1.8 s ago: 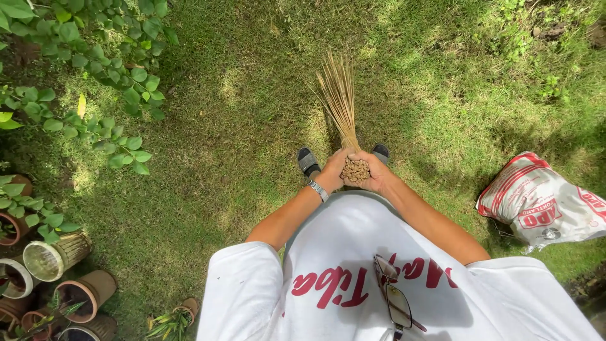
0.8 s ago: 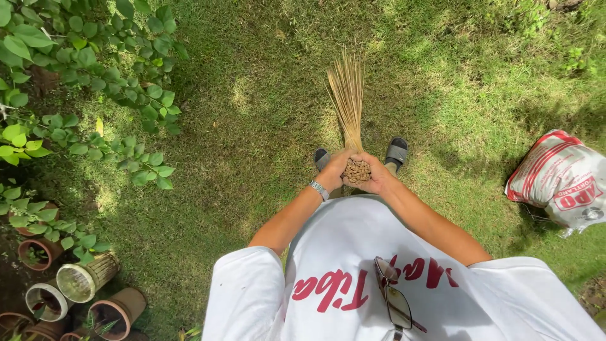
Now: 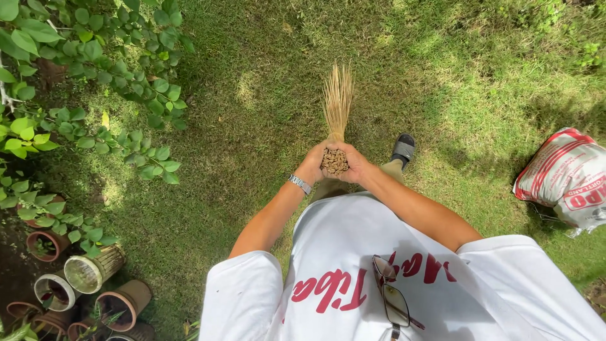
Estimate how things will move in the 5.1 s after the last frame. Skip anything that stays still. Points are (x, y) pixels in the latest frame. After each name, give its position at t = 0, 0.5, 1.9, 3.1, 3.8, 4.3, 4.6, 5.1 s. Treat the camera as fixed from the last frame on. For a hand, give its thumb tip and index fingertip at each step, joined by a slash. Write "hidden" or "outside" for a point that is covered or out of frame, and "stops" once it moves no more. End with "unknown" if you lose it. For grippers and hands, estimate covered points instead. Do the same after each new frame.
stick broom: (337, 117) (366, 121) (345, 100) (343, 109) (407, 114) (375, 98) (409, 81) (450, 89)
left hand: (331, 140)/(341, 146) (342, 142)/(349, 151) (335, 125)/(342, 129) (343, 137)/(349, 140) (392, 127)/(395, 135) (373, 125)/(380, 128) (431, 122)/(429, 118) (447, 103)/(456, 113)
right hand: (330, 144)/(325, 148) (340, 148)/(335, 151) (332, 127)/(329, 132) (345, 142)/(339, 145) (388, 127)/(385, 129) (374, 131)/(369, 133) (434, 132)/(425, 124) (446, 106)/(437, 111)

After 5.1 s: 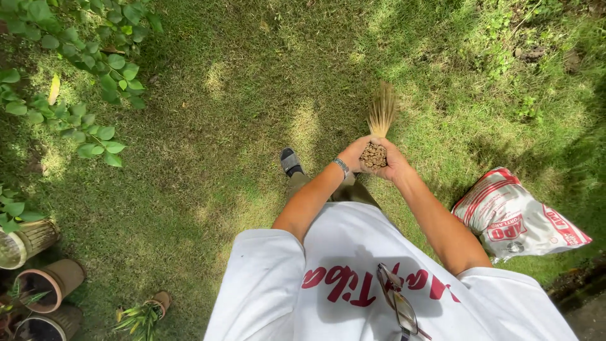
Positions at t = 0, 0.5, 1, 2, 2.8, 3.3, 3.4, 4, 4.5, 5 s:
stick broom: (380, 123) (369, 115) (435, 114) (421, 101) (355, 99) (334, 105) (322, 101) (329, 82) (345, 78) (313, 71)
left hand: (377, 135)/(383, 146) (385, 142)/(385, 143) (426, 129)/(433, 136) (420, 129)/(422, 134) (377, 141)/(369, 133) (325, 121)/(330, 129) (311, 118)/(317, 126) (345, 127)/(344, 123) (341, 92)/(344, 101) (319, 99)/(322, 103)
right hand: (374, 138)/(367, 141) (387, 147)/(381, 147) (422, 132)/(414, 133) (416, 133)/(409, 133) (377, 148)/(368, 146) (320, 123)/(317, 126) (307, 119)/(304, 123) (344, 134)/(339, 130) (335, 91)/(330, 96) (318, 103)/(313, 106)

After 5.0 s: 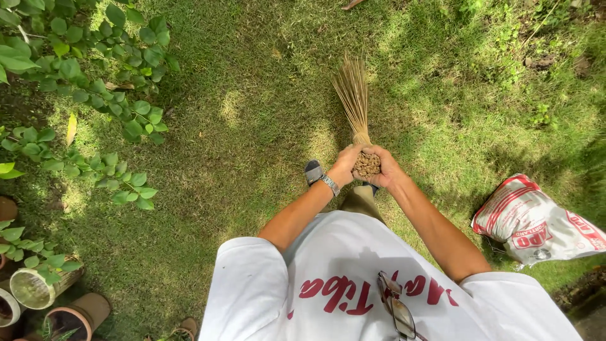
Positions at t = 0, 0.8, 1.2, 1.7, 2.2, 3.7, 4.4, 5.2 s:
stick broom: (358, 117) (338, 133) (346, 130) (431, 96) (388, 88) (499, 52) (436, 74) (410, 97)
left hand: (365, 143)/(367, 146) (328, 149)/(333, 156) (358, 157)/(362, 162) (425, 117)/(430, 120) (402, 115)/(405, 116) (513, 87)/(512, 87) (454, 99)/(458, 105) (421, 116)/(426, 122)
right hand: (365, 148)/(359, 150) (324, 153)/(320, 156) (357, 164)/(350, 164) (423, 115)/(418, 114) (406, 118)/(396, 120) (515, 98)/(501, 93) (455, 106)/(443, 106) (415, 122)/(406, 126)

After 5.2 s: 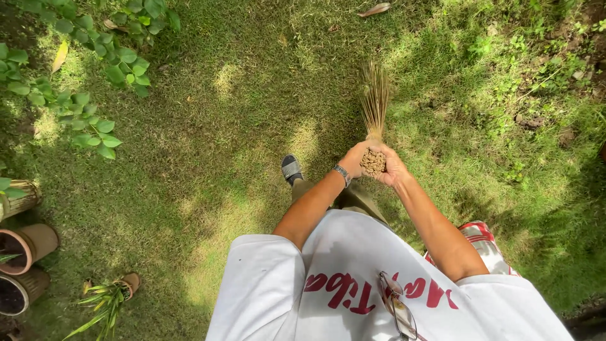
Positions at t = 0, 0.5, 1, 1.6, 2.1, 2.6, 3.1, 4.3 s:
stick broom: (375, 119) (405, 125) (381, 91) (327, 128) (282, 126) (288, 129) (231, 144) (230, 125)
left hand: (380, 140)/(384, 147) (408, 158)/(409, 159) (383, 112)/(387, 118) (357, 164)/(361, 164) (304, 131)/(307, 132) (307, 155)/(315, 157) (251, 149)/(259, 152) (249, 144)/(255, 148)
right hand: (372, 145)/(365, 146) (405, 167)/(397, 160) (378, 106)/(372, 113) (360, 174)/(351, 172) (300, 134)/(297, 140) (303, 163)/(307, 145) (246, 153)/(246, 158) (242, 147)/(242, 151)

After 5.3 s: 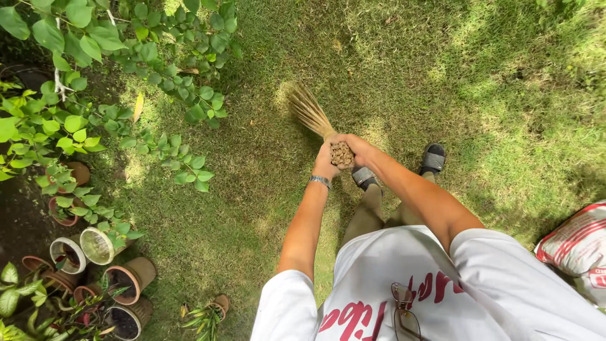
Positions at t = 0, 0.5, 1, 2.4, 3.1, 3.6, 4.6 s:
stick broom: (321, 124) (361, 99) (345, 157) (355, 130) (345, 165) (393, 122) (373, 114)
left hand: (337, 138)/(344, 138) (360, 135)/(370, 140) (360, 173)/(369, 175) (374, 146)/(379, 149) (369, 178)/(369, 176) (407, 150)/(411, 152) (392, 132)/(393, 134)
right hand: (331, 140)/(328, 146) (357, 147)/(364, 129) (360, 182)/(357, 173) (372, 152)/(369, 156) (373, 187)/(364, 179) (405, 160)/(400, 150) (391, 130)/(383, 132)

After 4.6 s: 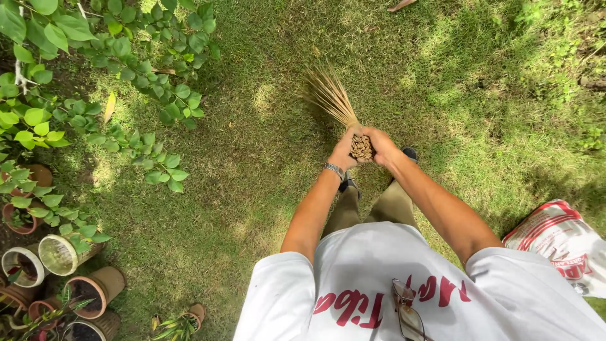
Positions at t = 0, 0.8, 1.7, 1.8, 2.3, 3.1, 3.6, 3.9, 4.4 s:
stick broom: (344, 113) (353, 134) (382, 139) (388, 129) (412, 119) (429, 122) (431, 122) (458, 101) (441, 121)
left hand: (361, 130)/(363, 132) (376, 136)/(381, 143) (413, 135)/(420, 142) (426, 126)/(430, 132) (449, 142)/(445, 143) (454, 144)/(455, 152) (474, 123)/(475, 123) (488, 119)/(486, 123) (473, 125)/(474, 133)
right hand: (361, 128)/(354, 130) (375, 142)/(372, 147) (415, 141)/(411, 147) (422, 129)/(418, 134) (450, 144)/(440, 130) (462, 152)/(457, 137) (473, 125)/(465, 132) (499, 129)/(491, 112) (481, 130)/(474, 133)

